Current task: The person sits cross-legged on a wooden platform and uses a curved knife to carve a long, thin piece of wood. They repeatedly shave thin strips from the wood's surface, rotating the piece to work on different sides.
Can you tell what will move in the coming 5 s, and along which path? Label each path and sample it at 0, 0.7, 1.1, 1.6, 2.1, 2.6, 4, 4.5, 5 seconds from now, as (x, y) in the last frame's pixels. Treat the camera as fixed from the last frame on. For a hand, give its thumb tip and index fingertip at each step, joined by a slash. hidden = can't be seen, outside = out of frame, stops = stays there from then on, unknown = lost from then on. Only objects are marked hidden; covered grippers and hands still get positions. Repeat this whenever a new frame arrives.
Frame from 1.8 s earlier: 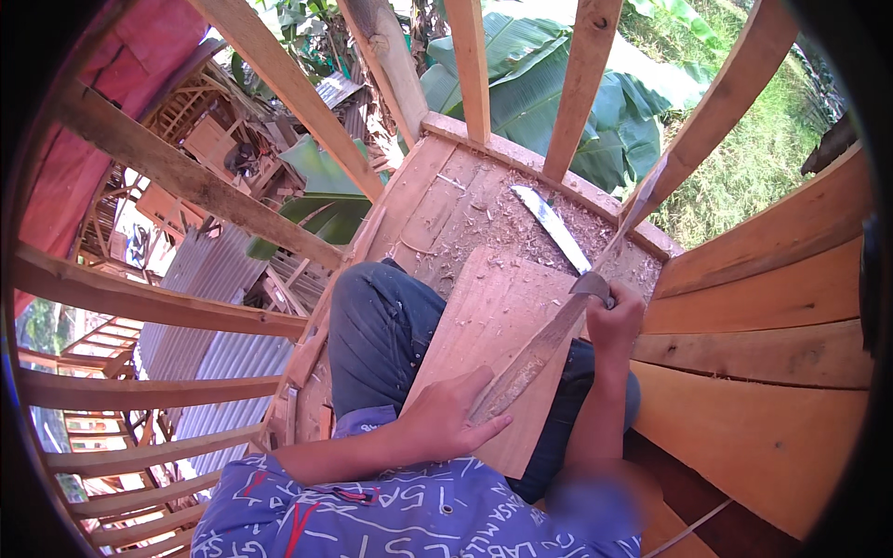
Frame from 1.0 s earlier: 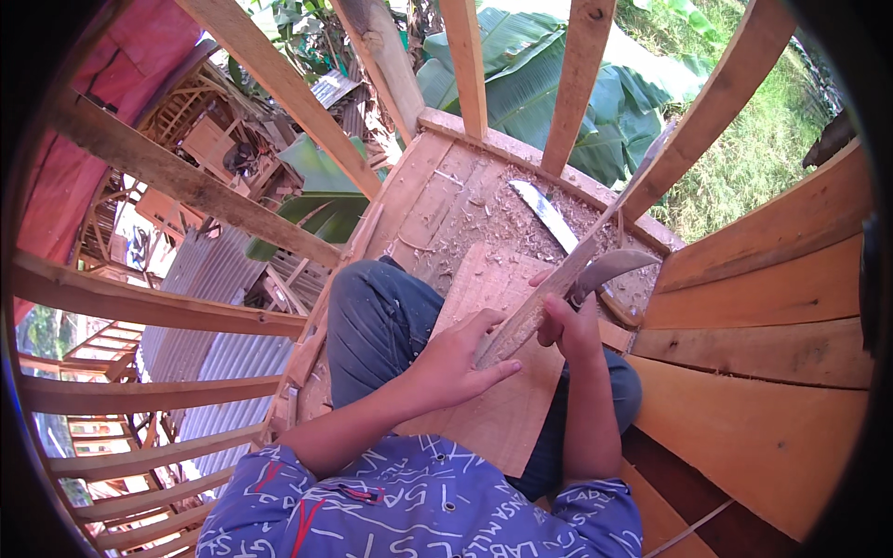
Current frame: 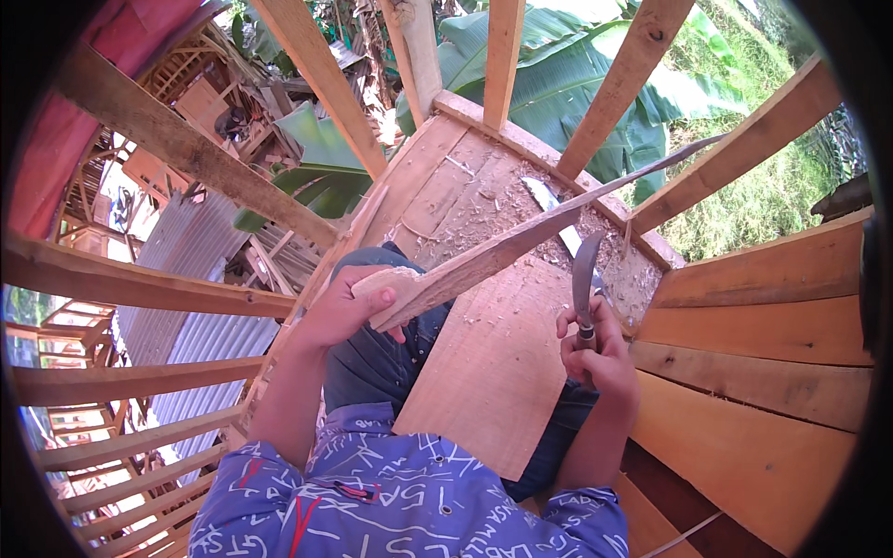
long thin carved wood piece: (523, 237) (490, 303) (495, 308) (496, 315) (487, 322) (486, 326) (462, 275) (412, 236) (469, 289)
curved dark-bladed knife: (583, 293) (526, 323) (524, 318) (523, 331) (499, 339) (507, 341) (475, 281) (434, 244) (497, 297)
left hand: (394, 293)/(411, 293) (337, 288)/(360, 310) (331, 289)/(355, 310) (330, 289)/(356, 312) (322, 283)/(345, 305) (330, 282)/(351, 310) (330, 273)/(348, 300) (327, 286)/(351, 291) (337, 303)/(374, 313)
right hand: (571, 358)/(577, 316) (526, 346)/(505, 337) (520, 343)/(503, 336) (523, 353)/(502, 354) (508, 356)/(490, 375) (513, 357)/(499, 376) (475, 314)/(461, 335) (446, 276)/(428, 299) (500, 328)/(481, 351)

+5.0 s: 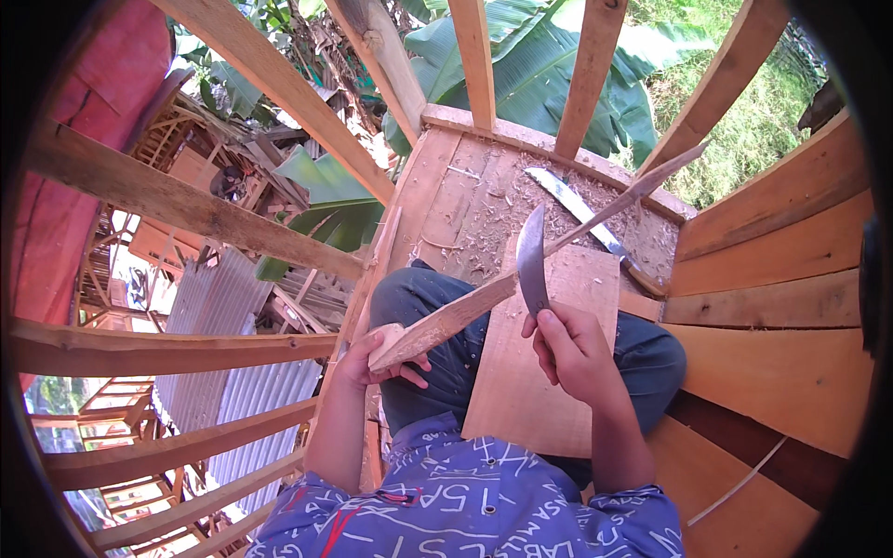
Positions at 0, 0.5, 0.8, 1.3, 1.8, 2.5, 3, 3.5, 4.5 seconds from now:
long thin carved wood piece: (502, 285) (526, 322) (528, 323) (532, 330) (538, 328) (539, 327) (536, 324) (539, 332) (540, 317)
curved dark-bladed knife: (533, 283) (559, 313) (562, 313) (559, 324) (563, 327) (566, 326) (568, 329) (565, 339) (591, 322)
left hand: (379, 327)/(416, 329) (388, 335)/(408, 339) (388, 333)/(408, 340) (388, 333)/(408, 344) (388, 334)/(409, 337) (385, 334)/(409, 337) (391, 332)/(413, 347) stops
right hand: (543, 311)/(529, 339) (568, 331)/(553, 362) (572, 329)/(567, 355) (576, 336)/(572, 367) (575, 338)/(573, 370) (568, 340)/(570, 377) (573, 335)/(573, 372) (573, 346)/(571, 383) (583, 365)/(595, 340)

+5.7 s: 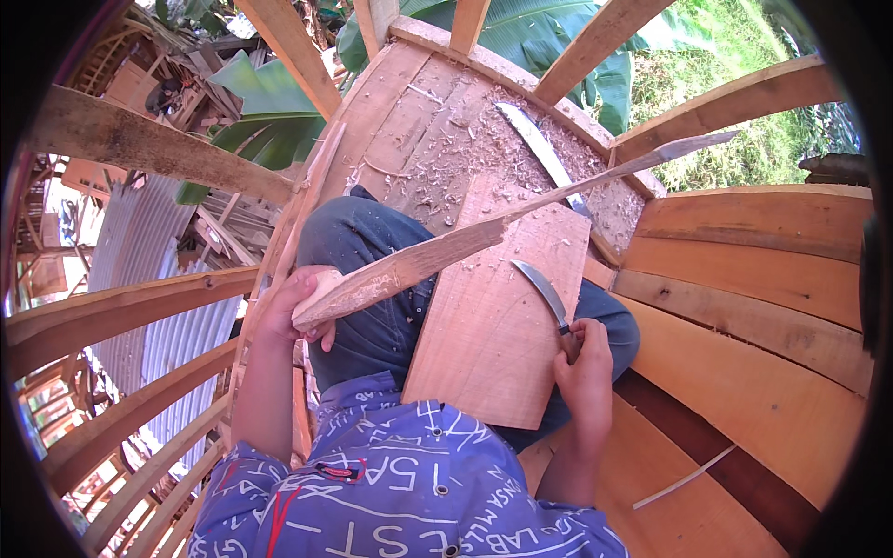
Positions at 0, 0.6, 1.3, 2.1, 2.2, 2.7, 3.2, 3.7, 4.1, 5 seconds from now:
long thin carved wood piece: (488, 230) (499, 246) (484, 249) (492, 249) (478, 246) (495, 262) (497, 262) (489, 264) (492, 260) (499, 263)
curved dark-bladed knife: (553, 304) (590, 295) (528, 268) (642, 260) (512, 264) (596, 250) (596, 252) (528, 268) (650, 258) (544, 270)
right hand: (568, 348)/(577, 327) (584, 357)/(606, 331) (545, 335)/(563, 308) (555, 340)/(577, 317) (533, 340)/(549, 316) (544, 340)/(566, 316) (560, 341)/(588, 316) (553, 343)/(579, 319) (586, 339)/(612, 319) (542, 351)/(567, 326)

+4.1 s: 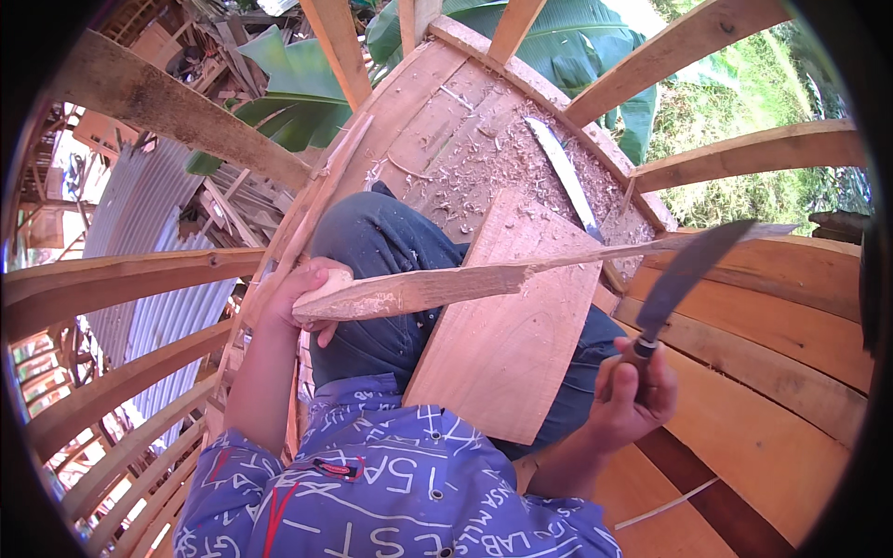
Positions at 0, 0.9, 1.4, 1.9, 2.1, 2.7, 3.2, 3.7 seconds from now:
long thin carved wood piece: (509, 278) (515, 282) (496, 275) (497, 291) (497, 280) (501, 272) (488, 195) (540, 242)
curved dark-bladed knife: (666, 297) (563, 296) (532, 280) (534, 288) (536, 280) (539, 280) (559, 279) (571, 308)
left hand: (313, 269)/(344, 290) (314, 273)/(348, 290) (311, 267)/(342, 287) (312, 267)/(340, 295) (312, 268)/(340, 300) (316, 268)/(346, 296) (336, 271)/(370, 280) (421, 324)/(427, 300)
right hand: (594, 367)/(623, 350) (551, 374)/(580, 353) (549, 369)/(569, 349) (548, 374)/(561, 340) (556, 362)/(561, 329) (547, 349)/(543, 310) (567, 322)/(531, 302) (557, 354)/(549, 335)

